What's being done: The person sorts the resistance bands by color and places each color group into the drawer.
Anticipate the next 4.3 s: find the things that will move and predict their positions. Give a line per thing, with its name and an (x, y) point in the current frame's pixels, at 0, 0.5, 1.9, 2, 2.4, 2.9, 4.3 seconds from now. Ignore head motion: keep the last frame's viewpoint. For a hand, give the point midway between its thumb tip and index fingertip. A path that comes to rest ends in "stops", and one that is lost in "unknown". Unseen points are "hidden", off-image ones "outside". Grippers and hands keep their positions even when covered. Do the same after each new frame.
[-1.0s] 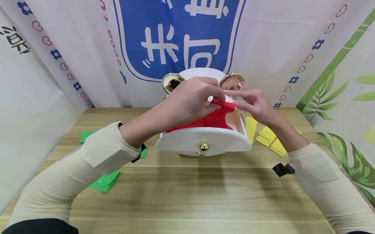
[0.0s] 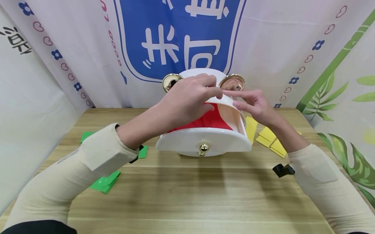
white arched drawer with gold knob: (204, 136) (204, 136) (205, 122) (205, 118) (207, 112) (203, 114) (203, 114)
left hand: (213, 104) (208, 120) (200, 136) (200, 132) (199, 123) (200, 135) (202, 151)

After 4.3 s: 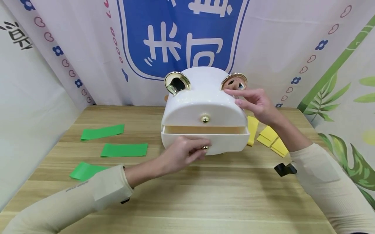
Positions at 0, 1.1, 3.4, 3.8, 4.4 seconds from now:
white rectangular drawer with gold knob: (205, 140) (206, 155) stops
green resistance band: (103, 133) (103, 133) hidden (103, 132) (104, 118)
left hand: (204, 150) (205, 171) unknown

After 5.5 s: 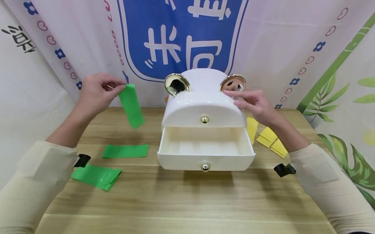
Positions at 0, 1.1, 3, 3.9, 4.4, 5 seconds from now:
green resistance band: (132, 106) (151, 99) (239, 124) (214, 135) (200, 139) (185, 145)
left hand: (120, 86) (137, 70) (235, 100) (212, 119) (196, 126) (175, 131)

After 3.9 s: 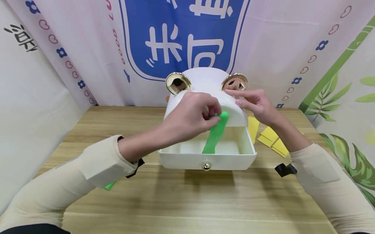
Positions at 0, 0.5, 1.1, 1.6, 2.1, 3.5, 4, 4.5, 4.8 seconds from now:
green resistance band: (215, 134) (201, 138) (186, 144) (190, 147) stops
green resistance band: (127, 150) (127, 150) (127, 150) (127, 150) (127, 150) (126, 150) (125, 147) (125, 137) (125, 131)
left hand: (214, 118) (197, 125) (177, 130) (158, 124) (126, 119) (107, 144) (109, 134) (111, 121) (114, 115)

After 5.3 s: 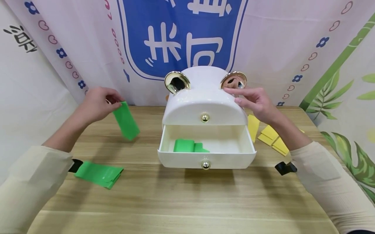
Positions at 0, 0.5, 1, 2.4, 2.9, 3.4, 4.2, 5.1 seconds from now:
green resistance band: (126, 121) (132, 109) (137, 107) (168, 101) hidden hidden (223, 136) (214, 144)
left hand: (118, 104) (118, 91) (124, 86) (168, 76) unknown

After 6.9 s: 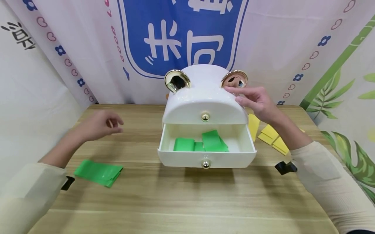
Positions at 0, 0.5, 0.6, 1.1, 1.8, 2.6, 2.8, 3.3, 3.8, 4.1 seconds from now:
green resistance band: (98, 173) (98, 173) (98, 173) (98, 173) (100, 171) (108, 156) (114, 146) (129, 135) (132, 127) (134, 119)
left hand: (119, 128) (93, 149) (90, 153) (82, 162) (87, 158) (104, 138) (110, 131) (118, 122) (126, 112) (125, 102)

